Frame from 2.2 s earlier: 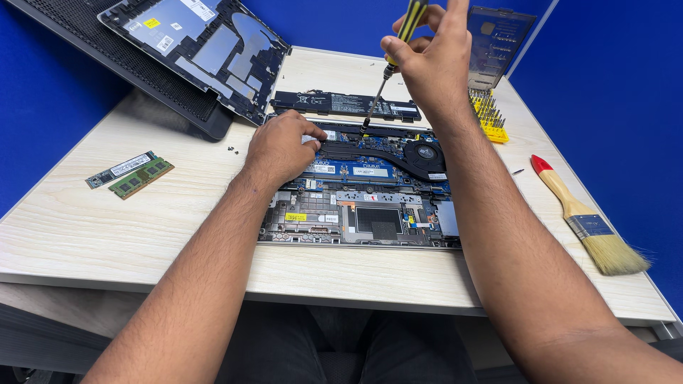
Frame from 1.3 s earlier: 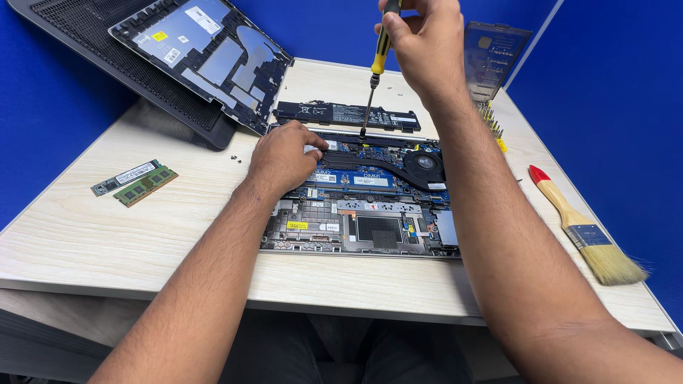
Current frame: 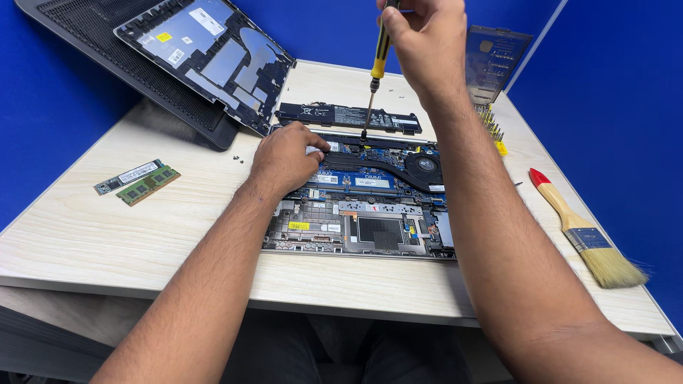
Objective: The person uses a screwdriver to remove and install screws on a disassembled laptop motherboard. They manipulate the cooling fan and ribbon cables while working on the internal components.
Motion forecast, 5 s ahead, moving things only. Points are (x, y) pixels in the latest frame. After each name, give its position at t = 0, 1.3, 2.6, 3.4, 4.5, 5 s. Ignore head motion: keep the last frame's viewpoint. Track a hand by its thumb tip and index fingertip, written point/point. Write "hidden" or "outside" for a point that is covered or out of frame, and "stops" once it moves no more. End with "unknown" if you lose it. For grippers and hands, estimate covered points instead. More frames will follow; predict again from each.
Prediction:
yellow and black screwdriver: (376, 82) (378, 83) (517, 170) (538, 186) (514, 200) (548, 122)
left hand: (322, 159)/(326, 153) (323, 159)/(326, 154) (322, 163)/(322, 155) (322, 162)/(320, 153) (323, 162)/(321, 154) (356, 154)/(354, 148)
right hand: (382, 11)/(390, 2) (386, 26)/(396, 17) (498, 137)/(500, 134) (525, 151)/(536, 147) (498, 173)/(518, 163) (587, 80)/(611, 65)

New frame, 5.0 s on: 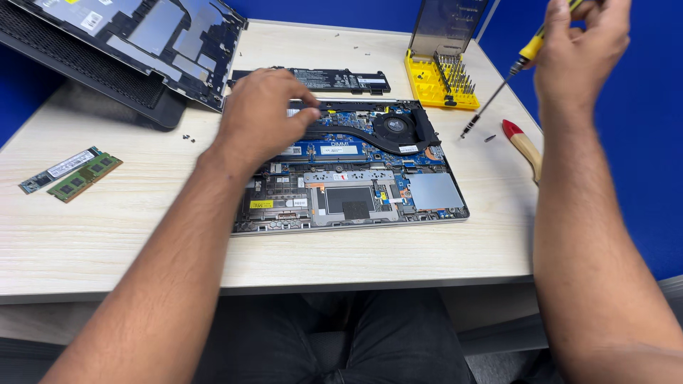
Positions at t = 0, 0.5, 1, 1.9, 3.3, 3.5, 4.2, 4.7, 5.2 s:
yellow and black screwdriver: (518, 66) (516, 50) (434, 35) (418, 47) (411, 38) (409, 37) (409, 38) (413, 44) (399, 31)
tiny screw: (461, 139) (444, 121) hidden hidden (317, 57) (315, 57) (316, 57) (325, 66) (300, 48)
left hand: (316, 116)/(313, 110) (365, 111)/(360, 104) (365, 101)/(360, 83) (323, 77)/(326, 64) (304, 64)/(310, 51) (305, 62)/(308, 47) (307, 63)/(310, 48) (316, 69)/(323, 56) (295, 51)/(301, 47)
right hand: (558, 15)/outside outside outside (474, 24)/(464, 33) (472, 16)/(465, 27) (471, 15)/(466, 23) (464, 18)/(460, 22) (460, 18)/(449, 30) (451, 14)/(451, 11)

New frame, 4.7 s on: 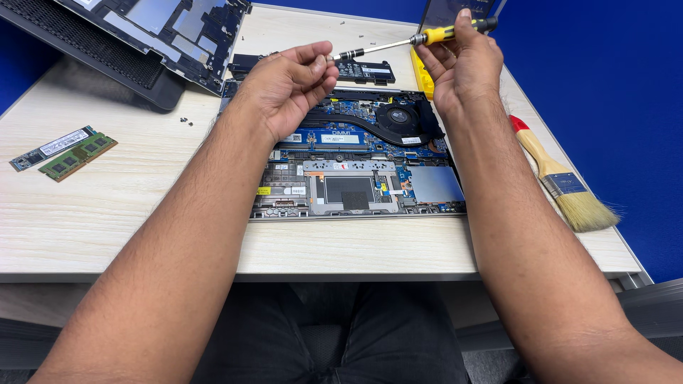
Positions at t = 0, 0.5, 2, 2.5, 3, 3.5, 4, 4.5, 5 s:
yellow and black screwdriver: (419, 39) (405, 26) (408, 11) (406, 21) (405, 23) (405, 22) (404, 25) (406, 23) (398, 24)
tiny screw: (330, 59) (305, 41) hidden hidden hidden hidden hidden hidden hidden
left hand: (321, 62)/(328, 48) (300, 43)/(306, 39) (391, 52)/(389, 43) (391, 66)/(389, 61) stops
right hand: (468, 14)/(457, 26) (459, 9)/(458, 7) outside outside outside outside outside outside outside

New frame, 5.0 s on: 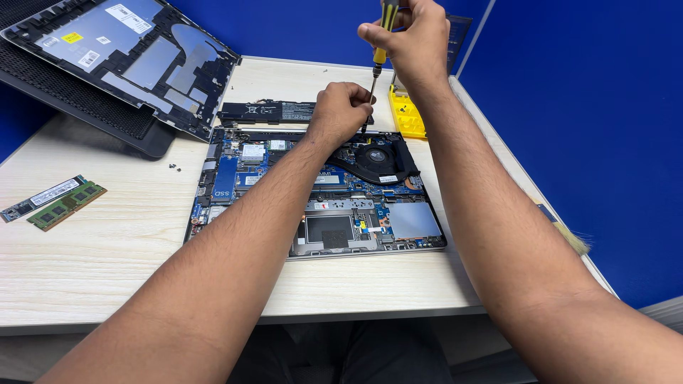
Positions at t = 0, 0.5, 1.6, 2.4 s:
left hand: (371, 107)/(371, 104) (371, 104)/(376, 109) (368, 131)/(357, 126) (374, 134)/(362, 129)
right hand: (368, 26)/(382, 15) (371, 70)/(365, 58) (367, 119)/(376, 120) (367, 109)/(375, 112)

